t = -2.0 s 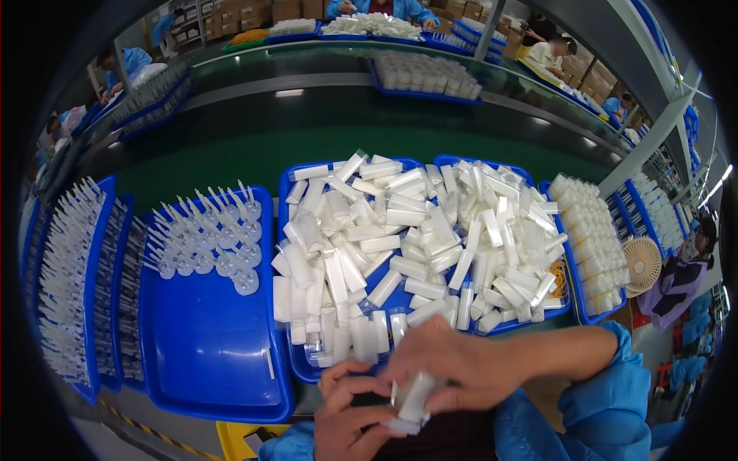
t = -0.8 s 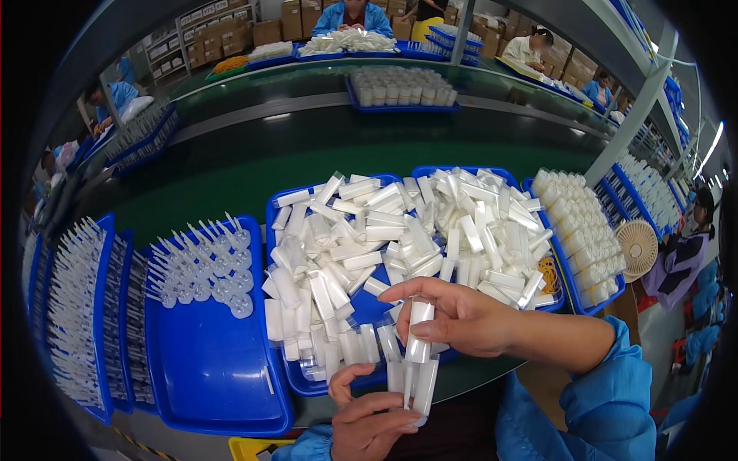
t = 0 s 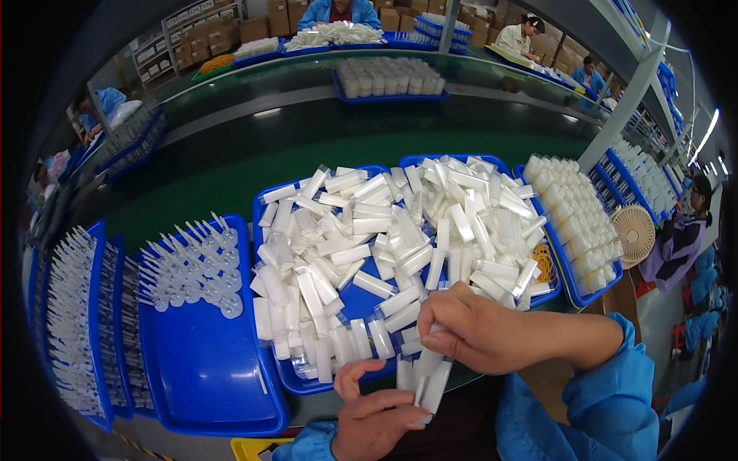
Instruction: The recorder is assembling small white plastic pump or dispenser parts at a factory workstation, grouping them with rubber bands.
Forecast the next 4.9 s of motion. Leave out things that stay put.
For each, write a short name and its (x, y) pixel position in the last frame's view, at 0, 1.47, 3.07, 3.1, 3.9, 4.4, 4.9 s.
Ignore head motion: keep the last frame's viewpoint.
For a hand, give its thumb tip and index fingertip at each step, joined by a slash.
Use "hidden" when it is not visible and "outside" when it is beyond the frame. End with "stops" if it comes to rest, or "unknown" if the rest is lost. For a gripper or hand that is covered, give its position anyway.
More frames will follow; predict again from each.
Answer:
white pronged plastic base: (417, 413) (403, 418) (373, 392) (364, 390) (430, 396) (409, 396) (646, 271)
yellow rubber band: hidden (538, 261) (394, 429) (400, 423) hidden hidden (644, 269)
left hand: (424, 421)/(422, 415) (436, 442)/(428, 426) (411, 400)/(379, 346) (404, 400)/(376, 346) (425, 421)/(413, 381) (357, 435)/(362, 416) (204, 339)/(202, 320)
right hand: (429, 343)/(429, 332) (545, 267)/(543, 254) outside outside (428, 422)/(417, 407) (409, 413)/(403, 404) (651, 273)/(663, 268)

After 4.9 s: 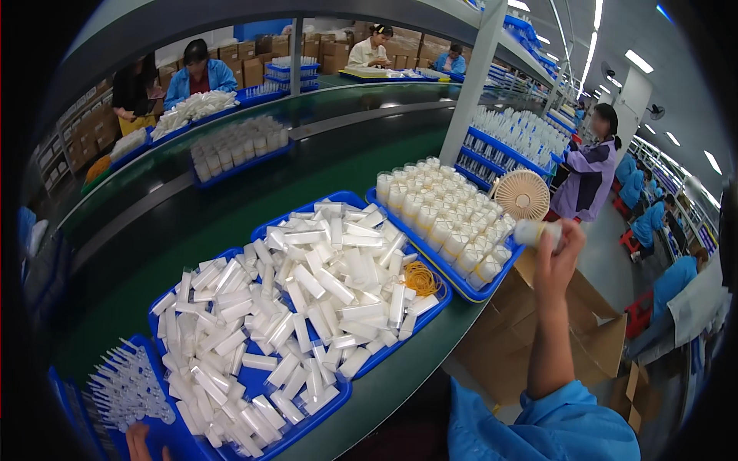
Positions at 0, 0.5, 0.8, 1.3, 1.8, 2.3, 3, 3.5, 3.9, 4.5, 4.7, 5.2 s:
white pronged plastic base: (542, 235) (512, 229) hidden hidden hidden hidden hidden hidden hidden hidden hidden hidden
white pronged plastic base: (165, 414) (165, 414) (157, 402) outside outside (317, 453) (326, 460) outside outside outside stops
white packet in clear sleeve: (283, 370) (283, 370) (283, 370) (290, 374) (300, 378) (308, 391) (326, 422) outside (276, 453) (311, 445) (313, 444) (316, 440)
white packet in clear sleeve: (259, 362) (259, 362) (259, 362) (259, 362) (259, 362) (259, 362) (259, 362) (259, 362) (267, 377) (283, 403) (284, 398) (290, 396)
left hand: (160, 446)/(151, 430) (169, 425)/(154, 406) (166, 417)/(156, 407) outside outside outside outside outside outside outside outside outside
right hand: (548, 234)/(561, 222) (516, 234)/(516, 234) (452, 283)/(451, 263) (293, 385)/(275, 377) (303, 367)/(284, 336) (305, 366)/(284, 354) (334, 411)/(301, 390) (289, 447)/(250, 424) (276, 376)/(266, 366) (274, 402)/(265, 391) (273, 387)/(264, 383) (276, 380)/(272, 378)

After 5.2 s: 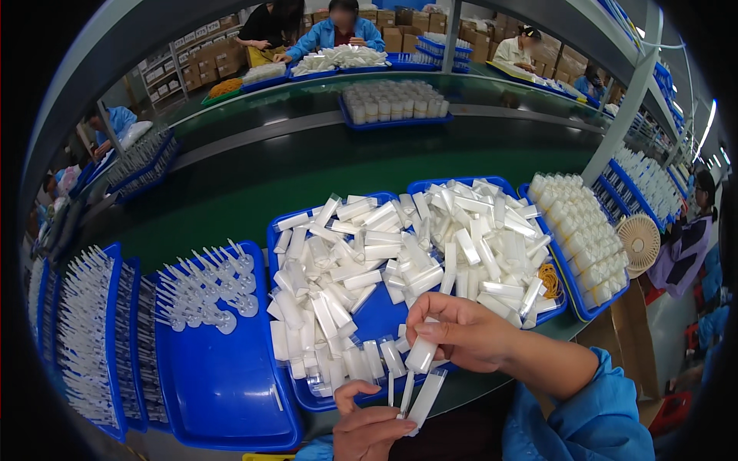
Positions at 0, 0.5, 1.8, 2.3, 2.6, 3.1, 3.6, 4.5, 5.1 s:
white pronged plastic base: (402, 421) (410, 425) (376, 429) (381, 425) (397, 422) (401, 424) (394, 446) (380, 422) (408, 424)
white packet in clear sleeve: (427, 399) (436, 412) (400, 406) (389, 391) hidden hidden hidden hidden hidden
white packet in clear sleeve: (423, 348) (436, 373) (385, 396) (399, 396) (418, 398) (422, 404) (421, 431) hidden hidden
white packet in clear sleeve: (363, 280) (363, 280) (354, 285) (375, 326) (410, 345) (415, 373) (402, 429) (391, 391) (423, 399)
white packet in clear sleeve: hidden hidden hidden hidden hidden hidden hidden (380, 291) (414, 334)
left hand: (409, 426)/(409, 425) (412, 438)/(417, 440) (380, 433)/(369, 425) (386, 427)/(377, 423) (398, 424)/(398, 424) (401, 427)/(403, 427) (397, 443)/(374, 430) (394, 423)/(379, 416) (419, 436)/(407, 424)
right hand: (422, 328)/(412, 326) (433, 364)/(431, 354) (376, 295)/(368, 284) (387, 314)/(376, 319) (406, 308)/(402, 327) (417, 354)/(422, 345) (396, 416)/(398, 406) (384, 296)/(361, 267) (401, 337)/(384, 313)

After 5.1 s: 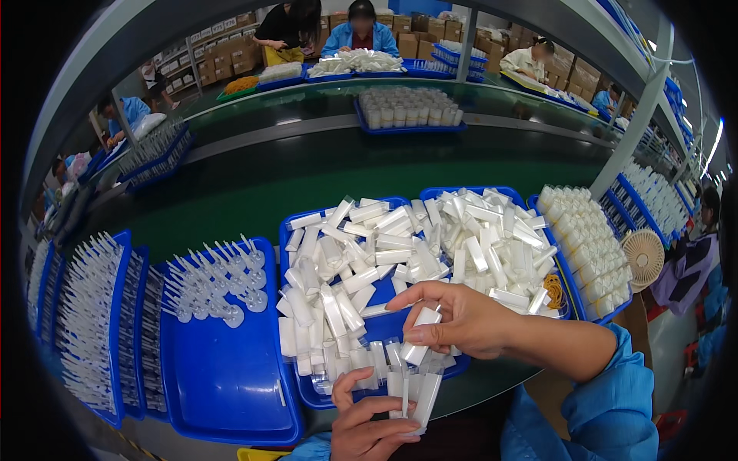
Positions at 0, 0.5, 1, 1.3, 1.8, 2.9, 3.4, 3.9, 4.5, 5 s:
white pronged plastic base: (409, 424) (415, 432) (428, 446) (428, 452) (422, 434) (411, 428) (412, 428) (370, 406) (383, 426) (374, 428)
white packet in clear sleeve: (427, 400) (438, 411) (453, 428) hidden hidden hidden hidden hidden hidden hidden
white packet in clear sleeve: (421, 335) (432, 373) (444, 402) (439, 426) hidden hidden hidden hidden hidden hidden
yellow rubber band: hidden hidden hidden hidden hidden (554, 284) (557, 280) (402, 385) (436, 403) (432, 427)
left hand: (420, 437)/(409, 425) (426, 444)/(419, 434) outside/(433, 454) (438, 453)/(395, 437) outside/(454, 418) (441, 453)/(434, 439) (444, 447)/(434, 434) (402, 393)/(389, 383) (416, 430)/(397, 396) (414, 425)/(300, 370)
right hand: (409, 338)/(393, 314) (423, 374)/(425, 354) (433, 403)/(438, 389) (428, 434)/(428, 422) outside/(414, 447) (560, 274)/(562, 270) (561, 262)/(564, 262) (412, 389)/(417, 382) (504, 371)/(475, 385) (480, 417)/(430, 411)

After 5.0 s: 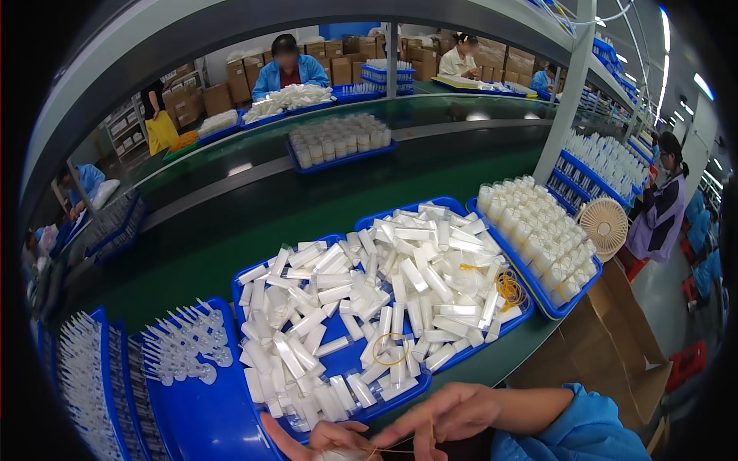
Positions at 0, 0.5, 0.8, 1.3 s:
white pronged plastic base: (343, 456) (415, 458) (405, 430) hidden
left hand: (381, 449)/(266, 413) (435, 460)/(421, 430) outside (222, 431)/(222, 413)
right hand: (436, 435)/(386, 435) outside/(410, 450) (411, 451)/(409, 443) (398, 445)/(403, 442)

